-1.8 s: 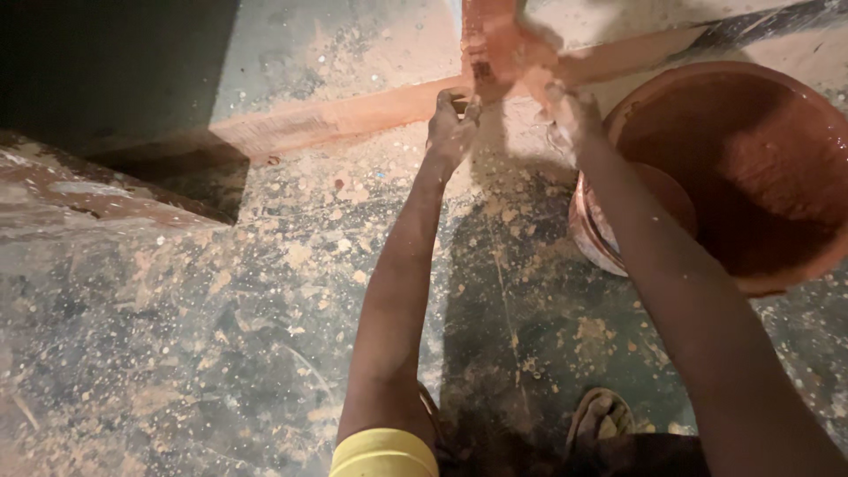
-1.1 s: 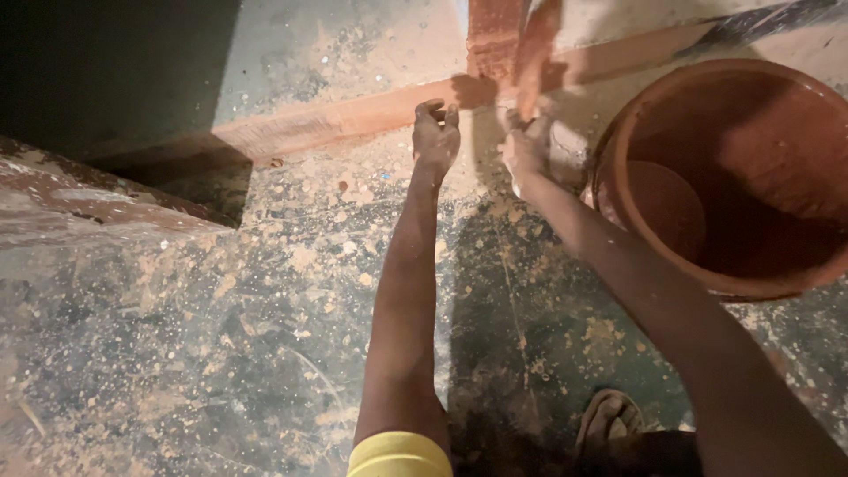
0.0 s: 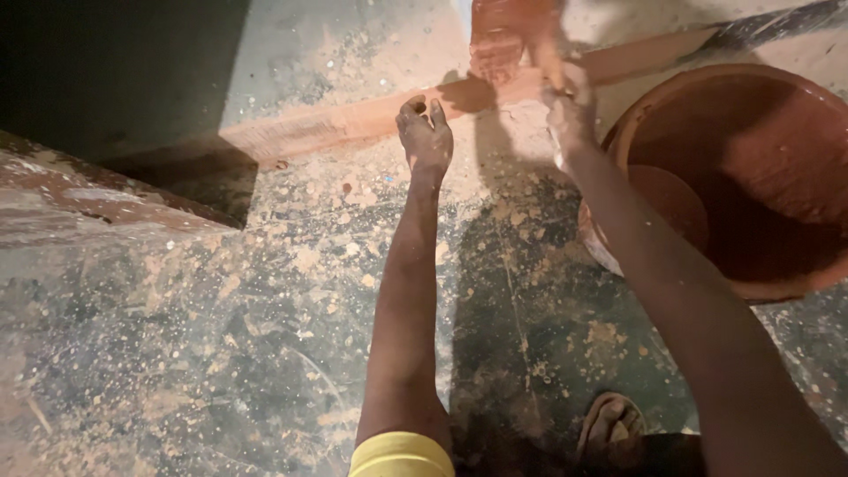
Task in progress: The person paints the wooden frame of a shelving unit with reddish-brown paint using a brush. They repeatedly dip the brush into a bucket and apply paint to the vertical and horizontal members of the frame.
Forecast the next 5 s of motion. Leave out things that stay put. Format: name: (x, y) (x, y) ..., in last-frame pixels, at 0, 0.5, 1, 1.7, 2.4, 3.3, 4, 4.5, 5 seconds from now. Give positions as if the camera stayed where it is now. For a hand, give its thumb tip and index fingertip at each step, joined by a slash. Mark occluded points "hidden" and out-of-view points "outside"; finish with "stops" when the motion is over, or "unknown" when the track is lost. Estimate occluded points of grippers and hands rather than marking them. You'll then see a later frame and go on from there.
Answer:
wide paintbrush coated in reddish-brown paint: (541, 33) (505, 61) (534, 33) (504, 17) outside outside outside outside outside
left hand: (436, 100)/(420, 98) (433, 93)/(417, 91) (439, 92)/(426, 87) (434, 88)/(421, 84) (426, 68)/(418, 58) outside outside outside (178, 17)/outside
right hand: (546, 77)/(547, 64) (523, 88)/(535, 52) (526, 80)/(543, 44) (503, 82)/(522, 31) outside outside outside (270, 1)/outside (216, 15)/outside

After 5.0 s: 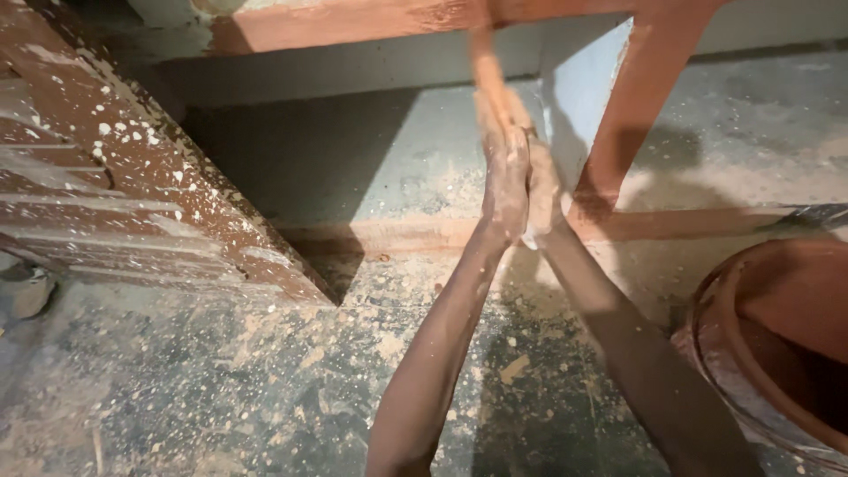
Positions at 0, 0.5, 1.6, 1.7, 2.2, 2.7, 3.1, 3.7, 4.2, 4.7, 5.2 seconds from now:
wide paintbrush coated in reddish-brown paint: (485, 56) (580, 54) (502, 56) (565, 56) (480, 59) (488, 60) (631, 53) (580, 65) (495, 82) (615, 55) (749, 56)
left hand: (521, 137)/(487, 82) (543, 142)/(545, 100) (525, 143)/(500, 88) (535, 131)/(539, 83) (556, 126)/(497, 96) (560, 149)/(496, 94) (600, 146)/(594, 80) (558, 147)/(547, 85) (622, 157)/(546, 97) (665, 163)/(632, 106) (600, 141)/(581, 116)
right hand: (526, 140)/(507, 119) (534, 162)/(547, 131) (543, 134)/(523, 106) (558, 138)/(552, 107) (568, 120)/(517, 115) (562, 126)/(542, 105) (599, 144)/(602, 110) (560, 149)/(550, 127) (567, 136)/(558, 112) (660, 108)/(681, 88) (735, 107)/(752, 78)

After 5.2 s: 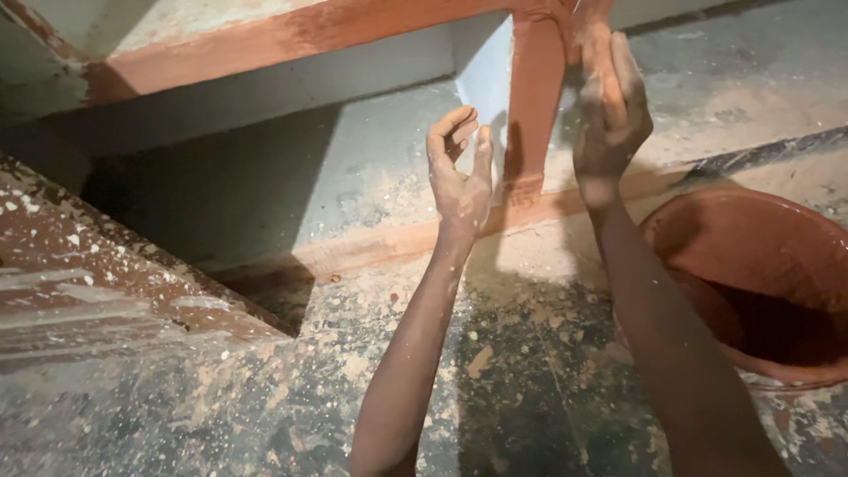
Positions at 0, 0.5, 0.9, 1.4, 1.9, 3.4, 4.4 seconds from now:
wide paintbrush coated in reddish-brown paint: (595, 33) (721, 5) (654, 10) outside outside (726, 9) (378, 75)
left hand: (485, 131)/(464, 110) (530, 139)/(512, 118) (556, 124)/(538, 103) (614, 99)/(604, 75) (655, 91)/(647, 57) (449, 108)/(466, 86) (350, 143)/(352, 123)
right hand: (596, 80)/(603, 52) (745, 25)/outside (691, 62)/(682, 50) (768, 33)/(773, 15) (774, 62)/(793, 32) (709, 54)/(701, 50) (425, 131)/(428, 118)

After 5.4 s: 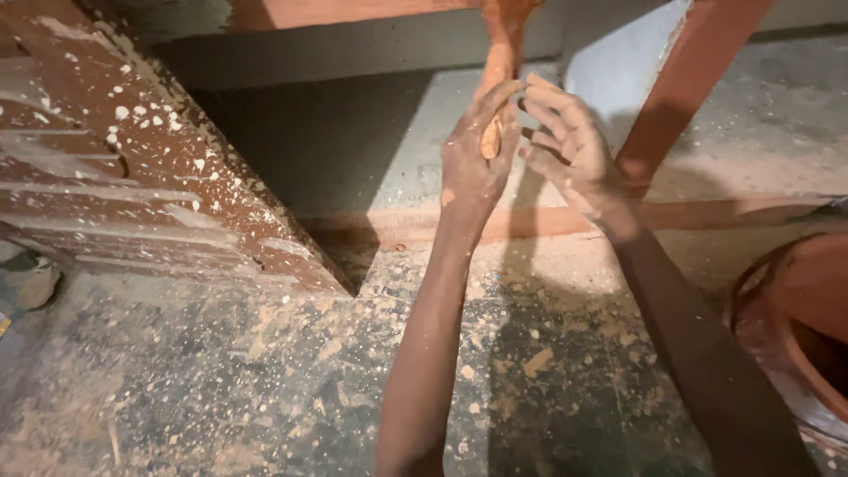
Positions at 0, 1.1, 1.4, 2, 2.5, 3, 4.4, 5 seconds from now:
wide paintbrush coated in reddish-brown paint: (501, 56) (376, 52) (523, 57) (535, 59) (398, 62) (828, 120) outside hidden
left hand: (514, 116)/(512, 86) (423, 122)/(408, 77) (506, 120)/(509, 80) (511, 121)/(516, 85) (437, 115)/(427, 69) (769, 183)/(793, 113) outside unknown
right hand: (526, 155)/(535, 95) (572, 143)/(575, 111) (580, 143)/(578, 114) (592, 143)/(589, 119) (616, 152)/(611, 128) (785, 117)/(751, 130) outside unknown

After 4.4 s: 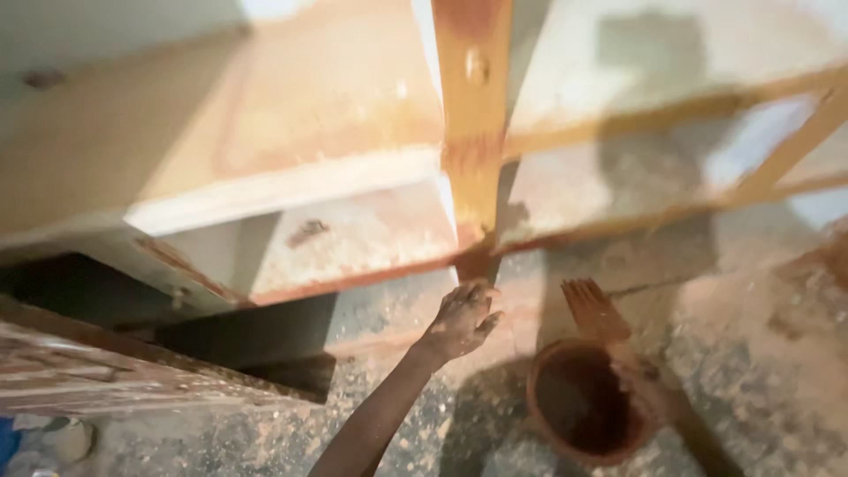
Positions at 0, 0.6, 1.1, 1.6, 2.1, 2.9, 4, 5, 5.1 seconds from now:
wide paintbrush coated in reddish-brown paint: (610, 338) outside hidden outside outside outside outside outside outside
left hand: (499, 315)/(496, 292) outside unknown
right hand: (620, 369)/(622, 358) outside unknown

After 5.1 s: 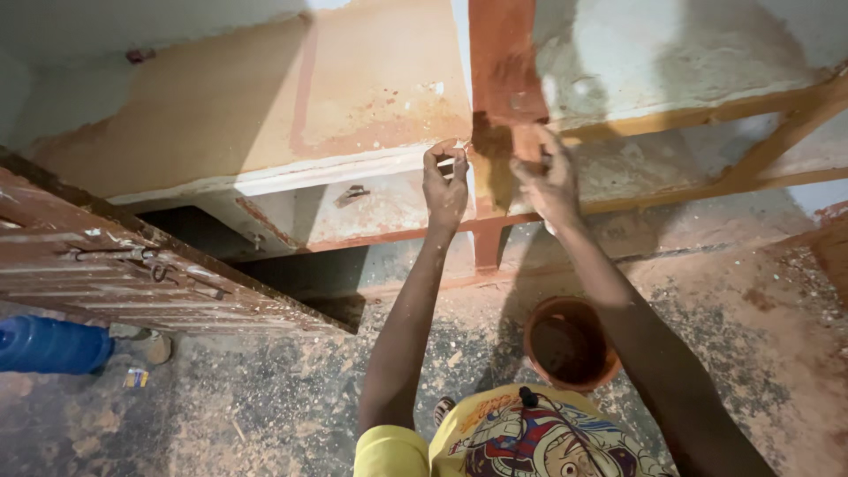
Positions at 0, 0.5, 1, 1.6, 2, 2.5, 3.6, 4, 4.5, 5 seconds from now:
wide paintbrush coated in reddish-brown paint: (523, 119) (565, 116) (533, 85) (539, 98) (518, 172) (517, 154) (501, 186) (531, 164) (521, 153) (508, 169)
left hand: (464, 154)/(453, 142) (428, 153)/(418, 149) (442, 154)/(432, 148) (468, 168)/(459, 163) (457, 181)/(448, 175) (462, 191)/(453, 181) (492, 151)/(489, 106) (486, 168)/(484, 106) (482, 170)/(476, 110) (479, 165)/(474, 106)
right hand: (512, 165)/(536, 126) (544, 153)/(579, 124) (533, 145)/(548, 102) (557, 145)/(558, 117) (526, 199)/(527, 181) (530, 190)/(526, 176) (499, 228)/(516, 187) (517, 212)/(542, 180) (521, 202)/(530, 164) (511, 214)/(518, 173)

